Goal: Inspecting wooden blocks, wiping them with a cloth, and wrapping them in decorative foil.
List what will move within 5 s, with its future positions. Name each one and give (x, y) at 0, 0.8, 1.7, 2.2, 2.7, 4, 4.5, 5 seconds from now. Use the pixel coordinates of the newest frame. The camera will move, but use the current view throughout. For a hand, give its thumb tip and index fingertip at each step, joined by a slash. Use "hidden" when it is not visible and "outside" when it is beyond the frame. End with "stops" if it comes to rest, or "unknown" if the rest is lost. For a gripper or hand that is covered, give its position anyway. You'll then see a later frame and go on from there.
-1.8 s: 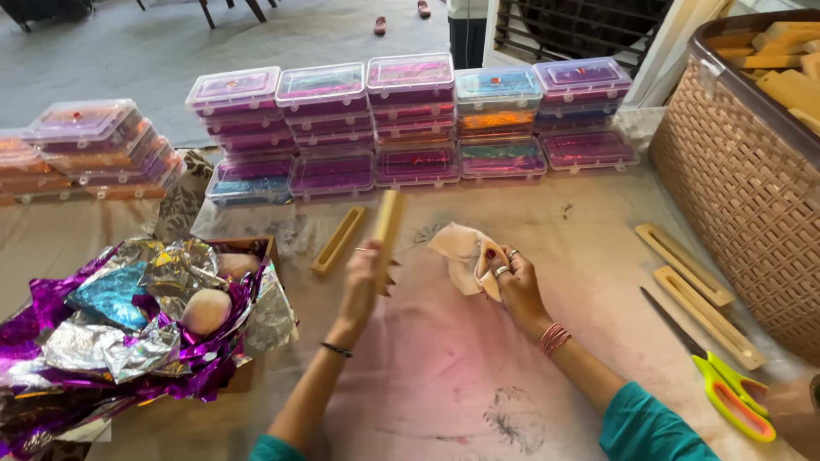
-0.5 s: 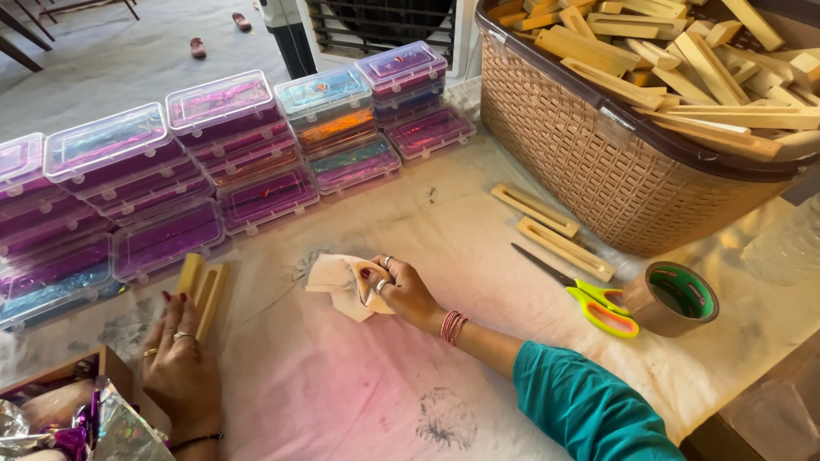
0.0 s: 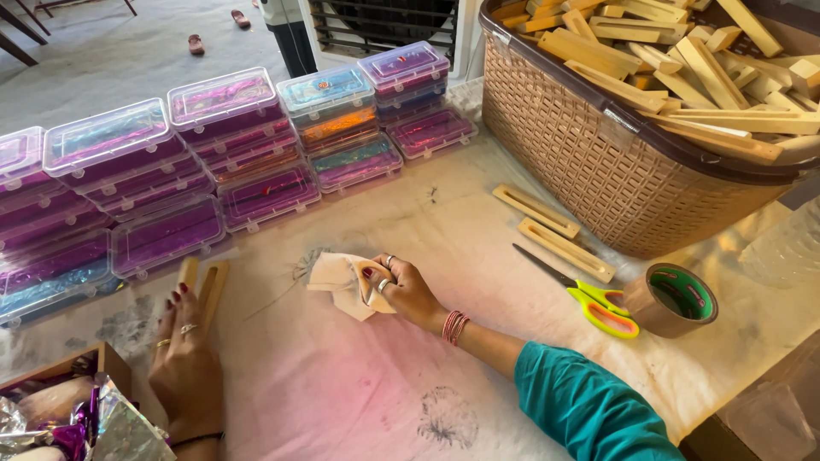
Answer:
peach wiping cloth: (346, 283) (381, 282) (381, 282) (381, 282) (375, 274) (378, 272) (387, 265) (359, 324)
slotted wooden block: (183, 297) (193, 297) (199, 300) (186, 306) (178, 325) stops
slotted wooden block: (210, 298) (215, 293) (215, 298) (202, 308) (190, 332) stops
slotted wooden block: (536, 211) hidden (522, 201) (422, 233) (346, 330) (234, 305) (341, 311) (367, 319)
slotted wooden block: (565, 250) (565, 250) (538, 227) (436, 261) (393, 375) (272, 290) (264, 304) (264, 304)
left hand: (189, 319)/(183, 284) (208, 325)/(192, 299) (209, 325)/(184, 300) (200, 329)/(163, 309) (269, 309)/(220, 290) (265, 317)/(242, 305) (330, 312)/(326, 291) (337, 310)/(357, 321)
right hand: (369, 272)/(362, 277) (476, 225)/(483, 190) (534, 227)/(542, 212) (425, 251)/(416, 236) (375, 309)/(367, 281) (398, 293)/(398, 260) (417, 272)/(407, 254) (377, 347)/(356, 336)

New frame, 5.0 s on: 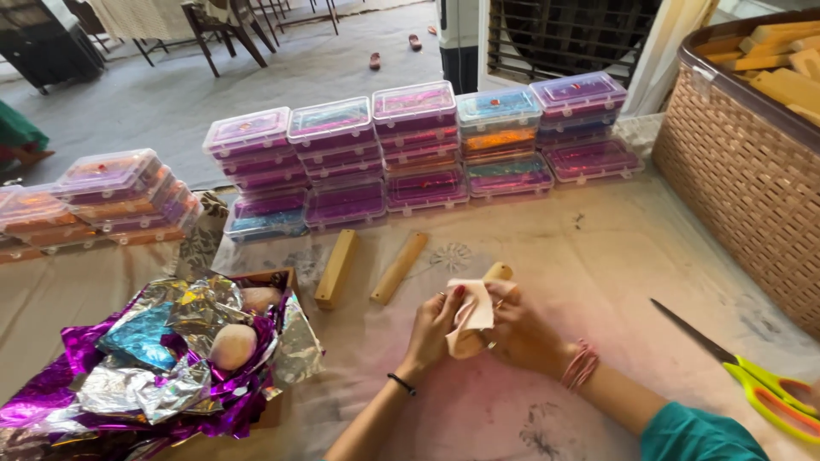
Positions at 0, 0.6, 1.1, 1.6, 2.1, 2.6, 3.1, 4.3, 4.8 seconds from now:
peach wiping cloth: (470, 311) (461, 281) (467, 270) (468, 273) (484, 263) (489, 257) (495, 265) (497, 282) (477, 276)
slotted wooden block: (482, 305) (483, 302) (484, 287) (487, 286) (478, 286) (477, 283) (475, 286) (479, 288) (483, 288)
left hand: (456, 290)/(469, 307) (454, 292)/(456, 288) (474, 319)/(455, 270) (464, 312)/(452, 271) (470, 308)/(440, 268) (464, 306)/(455, 292) (464, 304)/(461, 291) (473, 311)/(470, 285) (467, 302)/(464, 291)
right hand: (486, 332)/(470, 316) (479, 322)/(471, 298) (495, 312)/(481, 286) (490, 306)/(477, 274) (492, 293)/(493, 254) (498, 290)/(501, 259) (505, 289)/(504, 267) (510, 294)/(497, 281) (493, 307)/(478, 285)

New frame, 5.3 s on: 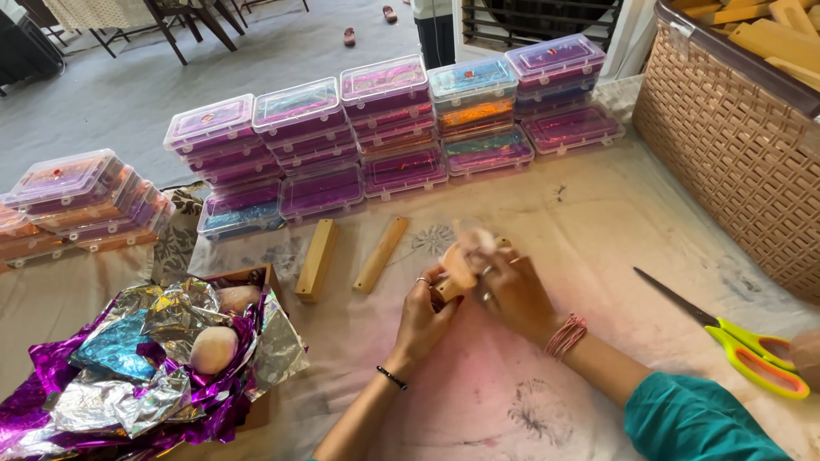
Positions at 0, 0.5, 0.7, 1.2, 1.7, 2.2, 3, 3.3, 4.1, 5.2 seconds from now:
peach wiping cloth: (465, 256) (456, 259) (452, 262) (467, 244) (450, 261) (449, 257) (455, 263) (456, 267) (477, 256) (445, 259)
slotted wooden block: (471, 269) (470, 266) (470, 263) (465, 270) (476, 259) (478, 257) (431, 269) (434, 265) (456, 282) (439, 268)
left hand: (460, 296)/(447, 271) (454, 294)/(439, 263) (458, 294)/(440, 258) (452, 292)/(432, 257) (456, 289)/(440, 263) (453, 287)/(446, 266) (423, 274)/(380, 250) (444, 283)/(427, 264) (446, 286)/(455, 275) (415, 272)/(444, 283)
right hand: (475, 287)/(468, 253) (476, 287)/(465, 262) (472, 292)/(458, 269) (480, 279)/(480, 242) (472, 294)/(454, 267) (470, 291)/(456, 262) (478, 282)/(471, 267) (474, 282)/(469, 262) (489, 250)/(486, 242) (447, 264)/(454, 261)

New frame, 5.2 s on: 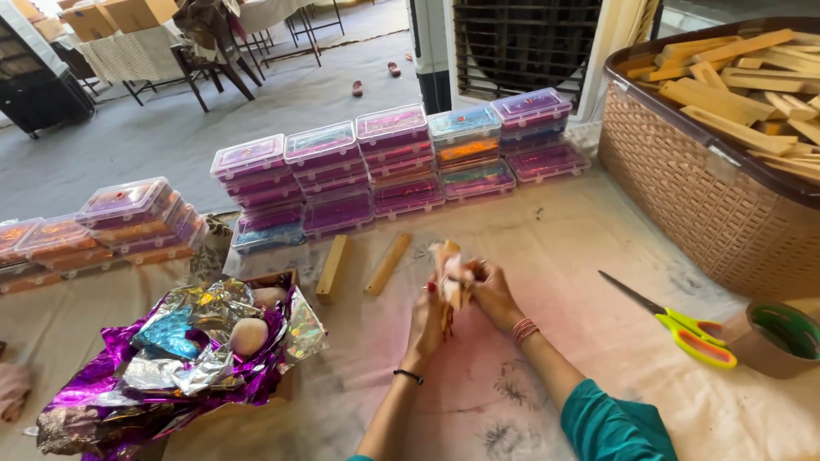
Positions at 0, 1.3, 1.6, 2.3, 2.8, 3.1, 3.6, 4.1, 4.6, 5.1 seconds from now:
peach wiping cloth: (452, 273) (455, 316) (472, 286) (464, 324) (465, 327) (491, 268) (472, 273) (493, 264) (455, 276) (462, 280)
slotted wooden block: (447, 282) (437, 279) (453, 282) (449, 278) (455, 281) (466, 288) (460, 286) (484, 302) (461, 282) (469, 262)
left hand: (426, 284)/(450, 298) (427, 283)/(445, 291) (440, 288)/(455, 290) (441, 287)/(457, 295) (443, 289)/(458, 303) (455, 291)/(465, 298) (458, 297)/(457, 289) (479, 307)/(476, 312) (456, 290)/(465, 303) (456, 290)/(448, 277)
right hand: (454, 277)/(460, 275) (450, 304)/(449, 305) (479, 280)/(469, 273) (456, 307)/(457, 311) (456, 308)/(461, 306) (501, 269)/(498, 261) (467, 276)/(465, 280) (504, 252)/(496, 264) (472, 277)/(459, 271) (468, 281)/(462, 279)

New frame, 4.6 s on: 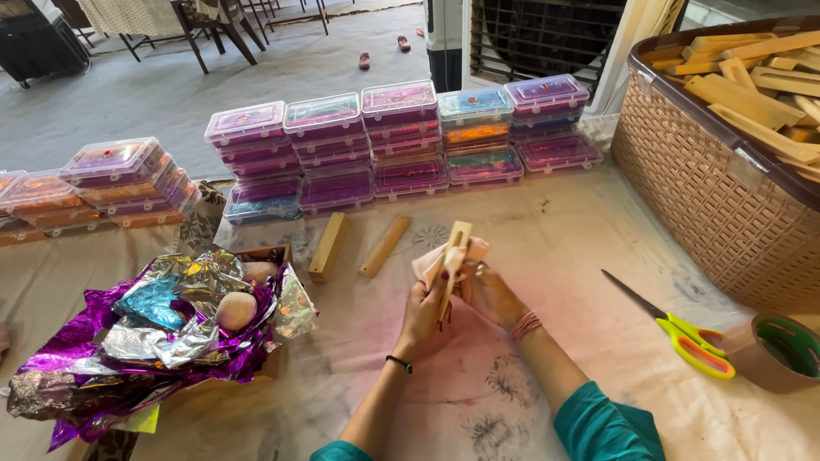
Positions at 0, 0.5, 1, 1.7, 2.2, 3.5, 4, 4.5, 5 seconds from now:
peach wiping cloth: (446, 260) (453, 264) (488, 250) (454, 269) (496, 248) (456, 267) (426, 258) (445, 276) (468, 251)
slotted wooden block: (451, 266) (461, 246) (475, 275) (453, 258) (478, 270) (451, 253) (420, 258) (438, 264) (457, 269)
left hand: (446, 274)/(454, 288) (446, 274)/(439, 260) (460, 291)/(451, 264) (450, 282)/(450, 270) (463, 294)/(452, 260) (445, 280)/(440, 256) (424, 270)/(414, 250) (438, 277)/(438, 258) (454, 288)/(446, 260)
right hand: (463, 262)/(450, 254) (459, 266)/(452, 263) (503, 242)/(500, 241) (455, 264)/(449, 270) (494, 245)/(485, 248) (456, 260)/(459, 237) (430, 274)/(428, 257) (454, 264)/(444, 260) (475, 252)/(463, 249)

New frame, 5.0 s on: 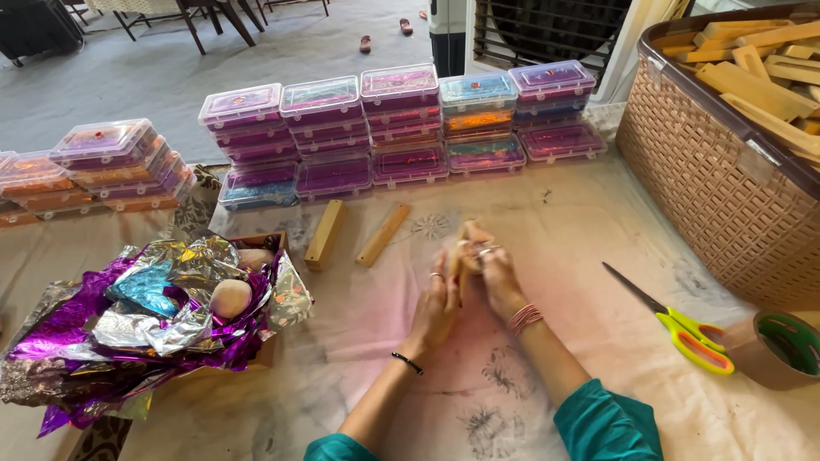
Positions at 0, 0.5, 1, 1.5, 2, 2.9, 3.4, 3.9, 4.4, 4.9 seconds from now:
peach wiping cloth: (471, 243) (478, 236) (464, 232) (450, 246) (440, 256) (462, 231) (434, 262) (492, 232) (439, 259) (501, 238)
slotted wooden block: (460, 261) (478, 260) (469, 255) (449, 252) (437, 255) (458, 267) (441, 240) (483, 265) (452, 246) (487, 279)
left hand: (457, 281)/(449, 252) (467, 298)/(462, 262) (456, 282)/(448, 253) (441, 273)/(448, 270) (434, 268)/(447, 269) (443, 279)/(459, 293) (430, 264)/(453, 269) (465, 281)/(467, 313) (449, 270)/(464, 291) (477, 295)/(464, 327)
right hand: (478, 245)/(467, 241) (491, 242)/(486, 233) (484, 240)/(479, 228) (450, 253)/(450, 245) (438, 268)/(435, 256) (485, 230)/(468, 228) (440, 260)/(440, 250) (517, 225)/(501, 220) (454, 248)/(446, 247) (518, 226)/(507, 232)

